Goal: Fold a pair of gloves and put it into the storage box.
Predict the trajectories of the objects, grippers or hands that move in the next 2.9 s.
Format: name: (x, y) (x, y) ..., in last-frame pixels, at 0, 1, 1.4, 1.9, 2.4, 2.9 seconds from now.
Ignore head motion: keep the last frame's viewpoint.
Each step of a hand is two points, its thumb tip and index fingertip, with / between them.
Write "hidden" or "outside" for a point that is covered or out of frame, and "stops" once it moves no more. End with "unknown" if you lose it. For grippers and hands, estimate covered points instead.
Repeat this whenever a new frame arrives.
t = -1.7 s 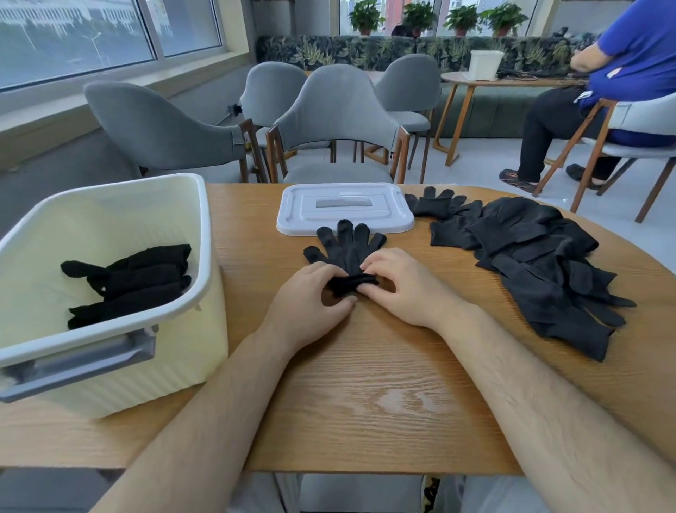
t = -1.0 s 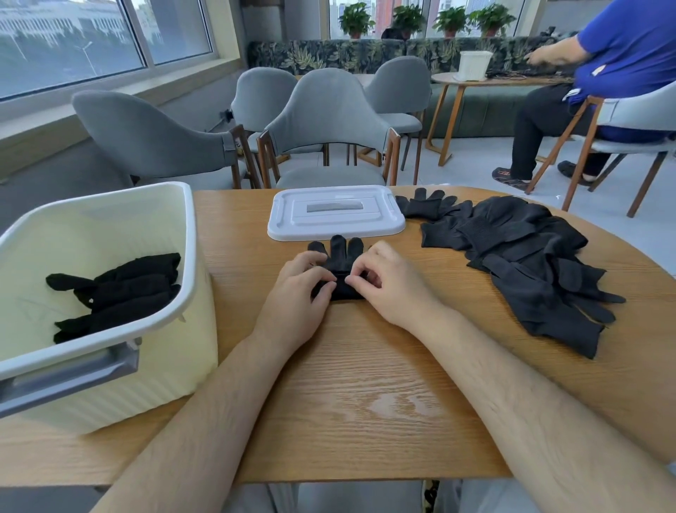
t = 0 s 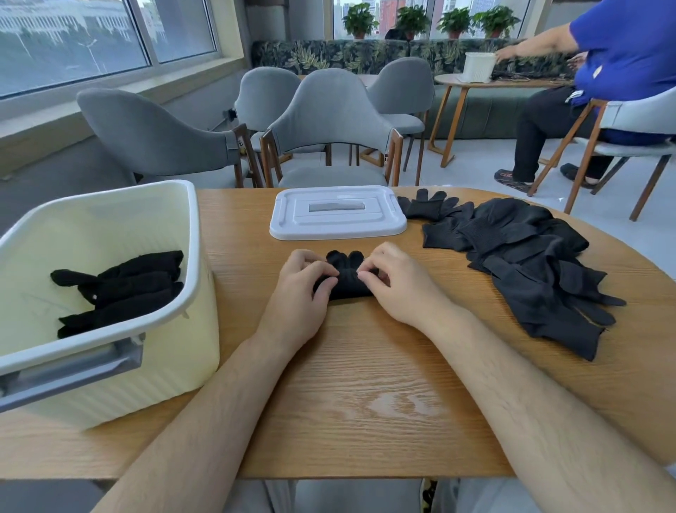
pair of black gloves: (344, 278) (347, 275) (357, 270) (365, 255) (331, 212) (108, 224)
left hand: (332, 279)/(335, 274) (349, 290)/(344, 265) (350, 280)/(347, 266) (347, 253)/(352, 279) (321, 201)/(302, 204) (94, 227)/(91, 211)
right hand: (360, 274)/(357, 274) (364, 256)/(359, 258) (366, 249)/(363, 278) (375, 249)/(369, 257) (348, 205)/(345, 211) (123, 204)/(141, 216)

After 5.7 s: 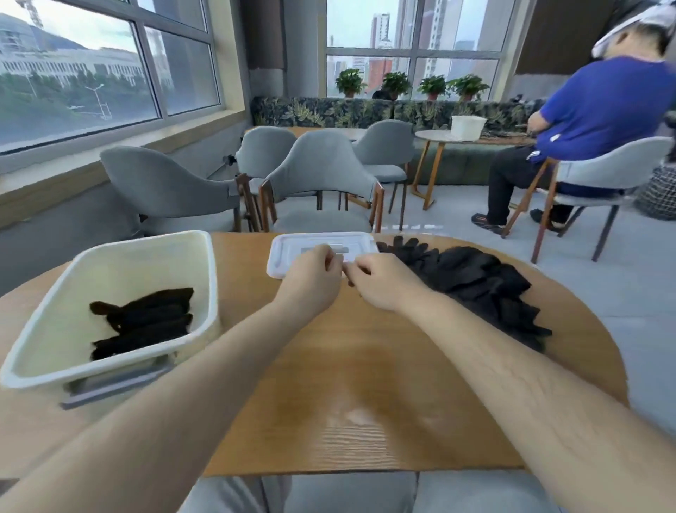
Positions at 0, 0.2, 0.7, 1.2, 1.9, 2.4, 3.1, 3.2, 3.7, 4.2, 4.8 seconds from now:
black glove: (423, 274) (423, 274) (416, 273) (391, 288) (338, 307) (344, 305) (341, 308) (341, 308) (339, 308) stops
black glove: hidden hidden hidden hidden (431, 271) (436, 271) (394, 286) (392, 286) (400, 293) (361, 279) (341, 303)
left hand: (332, 254)/(330, 273) (353, 292)/(343, 312) (349, 296)/(341, 315) (339, 288)/(339, 290) (342, 323)/(344, 317) (346, 320)/(345, 308) (345, 322)/(345, 310) (344, 324)/(344, 312) (342, 331)/(340, 321) (340, 337)/(335, 327) (339, 339)/(326, 331)
right hand: (345, 264)/(358, 289) (383, 297)/(390, 325) (382, 292)/(391, 284) (378, 307)/(369, 294) (351, 327)/(343, 316) (417, 293)/(424, 283) (381, 309)/(374, 295) (380, 309)/(374, 298) (390, 300)/(426, 303) (364, 309)/(357, 295) (348, 333)/(343, 330)

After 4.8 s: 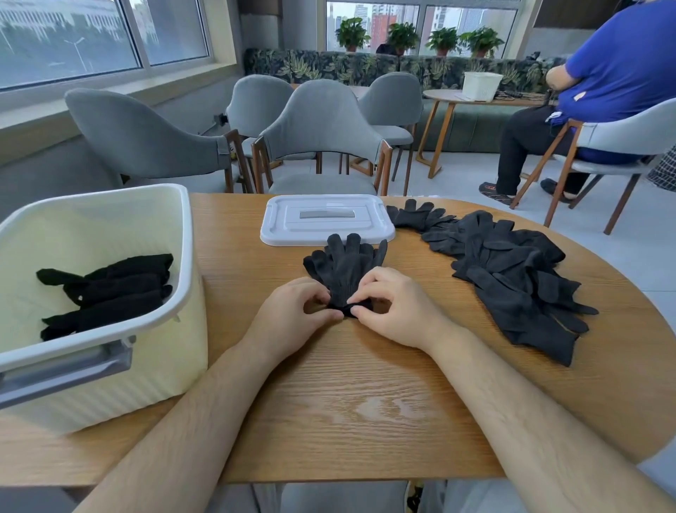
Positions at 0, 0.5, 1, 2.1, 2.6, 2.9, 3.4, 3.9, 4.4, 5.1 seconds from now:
black glove: (340, 281) (342, 287) (342, 289) (343, 298) (343, 297) (347, 295) (346, 295) (345, 292) (342, 294) (326, 270)
black glove: (346, 272) (341, 277) (341, 280) (344, 289) (344, 290) (349, 287) (347, 288) (347, 284) (342, 286) (329, 265)
left hand: (342, 314)/(328, 306) (344, 314)/(338, 308) (347, 316)/(334, 319) (351, 312)/(329, 308) (350, 313)/(329, 308) (350, 312)/(330, 309) (349, 312)/(329, 309) (363, 334)/(361, 321) (336, 301)/(327, 287) (331, 314)/(331, 301)
right hand: (354, 308)/(348, 304) (318, 266)/(326, 272) (320, 251)/(325, 244) (341, 246)/(350, 242) (340, 248)/(341, 250) (374, 246)/(377, 255) (356, 248)/(357, 251) (373, 248)/(375, 254) (349, 275)/(341, 268) (333, 308)/(326, 290)

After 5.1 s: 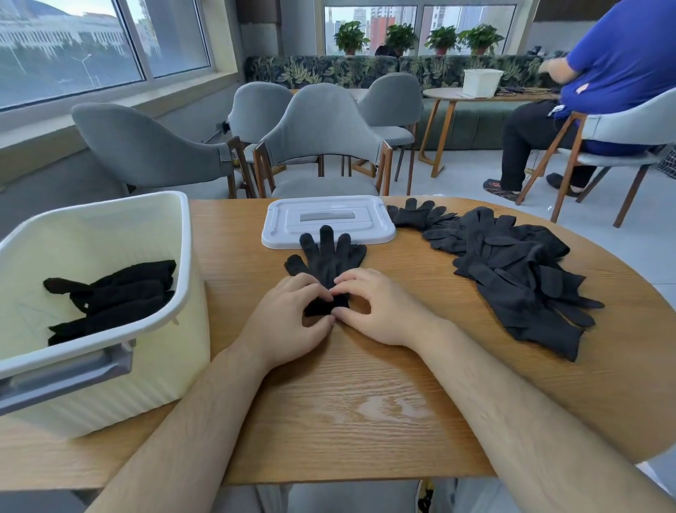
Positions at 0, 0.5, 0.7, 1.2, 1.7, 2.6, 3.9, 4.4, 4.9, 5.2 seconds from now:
black glove: (326, 271) (330, 275) (331, 280) (331, 281) (329, 283) (329, 285) (336, 284) (349, 273) (343, 256) (336, 239)
black glove: (327, 265) (330, 272) (331, 277) (331, 278) (329, 280) (329, 282) (336, 284) (349, 273) (343, 256) (336, 239)
left hand: (332, 315)/(332, 302) (336, 306)/(331, 285) (322, 289)/(317, 267) (329, 311)/(326, 287) (320, 306)/(330, 288) (318, 304)/(316, 275) (329, 291)/(325, 277) (345, 287)/(335, 269) (318, 232)/(326, 251) (298, 224)/(308, 236)
right hand: (334, 309)/(327, 291) (346, 294)/(339, 291) (346, 283)/(344, 280) (350, 305)/(341, 287) (344, 304)/(338, 292) (343, 301)/(339, 277) (352, 261)/(351, 299) (357, 267)/(353, 273) (358, 252)/(355, 256) (349, 240)/(364, 244)

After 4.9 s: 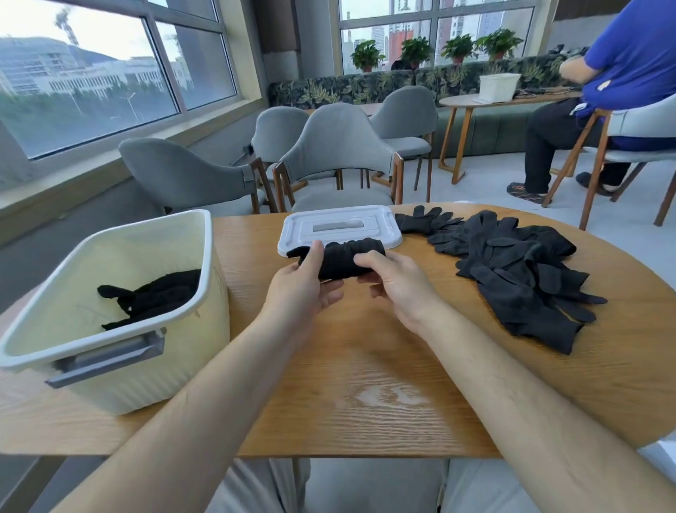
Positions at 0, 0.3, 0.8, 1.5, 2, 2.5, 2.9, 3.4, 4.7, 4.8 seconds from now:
black glove: (342, 259) (333, 244) (156, 225) (157, 274) (160, 281) stops
black glove: (342, 259) (333, 244) (156, 225) (157, 274) (160, 281) stops
left hand: (317, 238)/(327, 255) (298, 232)/(310, 242) (144, 220)/(146, 218) (131, 272)/(132, 271) (125, 283)/(128, 281) (142, 230)/(145, 236) (288, 182)/(288, 194) (345, 268)/(340, 287) (353, 272)/(348, 287) (352, 273)/(348, 288)
right hand: (356, 255)/(353, 259) (345, 245)/(357, 247) (180, 206)/(191, 229) (170, 262)/(178, 269) (173, 266)/(184, 279) (173, 209)/(173, 222) (308, 187)/(312, 207) (388, 255)/(392, 285) (440, 258)/(430, 252) (440, 251)/(443, 238)

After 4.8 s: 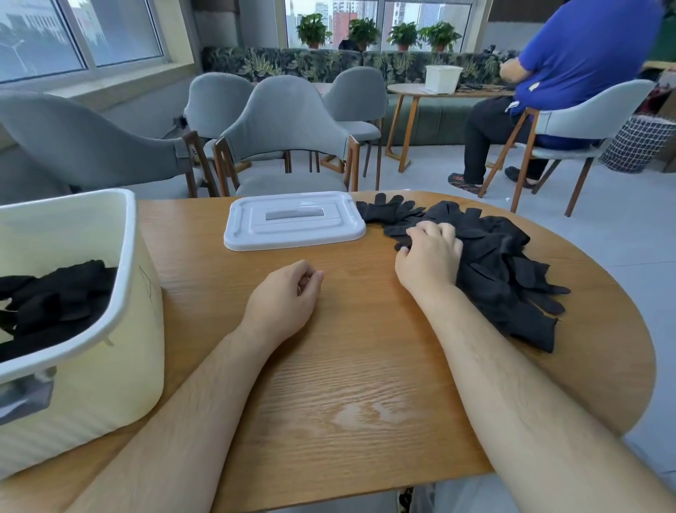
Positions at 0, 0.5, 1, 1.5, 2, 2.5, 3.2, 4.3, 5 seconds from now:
black glove: (466, 239) (470, 241) (365, 232) (314, 276) (314, 283) (311, 275) (324, 272) (311, 304) (311, 304)
black glove: hidden hidden hidden (480, 250) (480, 250) (480, 250) (478, 248) (344, 250) (315, 273)
left hand: (318, 270)/(314, 287) (320, 271)/(315, 290) (317, 259)/(320, 262) (312, 253)/(308, 240) (314, 286)/(318, 278) (325, 288)/(325, 264) (330, 268)/(344, 272) (340, 260)/(331, 244) (299, 281)/(282, 272)
right hand: (410, 244)/(411, 229) (439, 252)/(444, 243) (379, 228)/(380, 208) (331, 256)/(313, 252) (335, 263)/(336, 252) (324, 278)/(321, 259) (425, 253)/(428, 241) (374, 223)/(357, 223) (330, 281)/(328, 265)

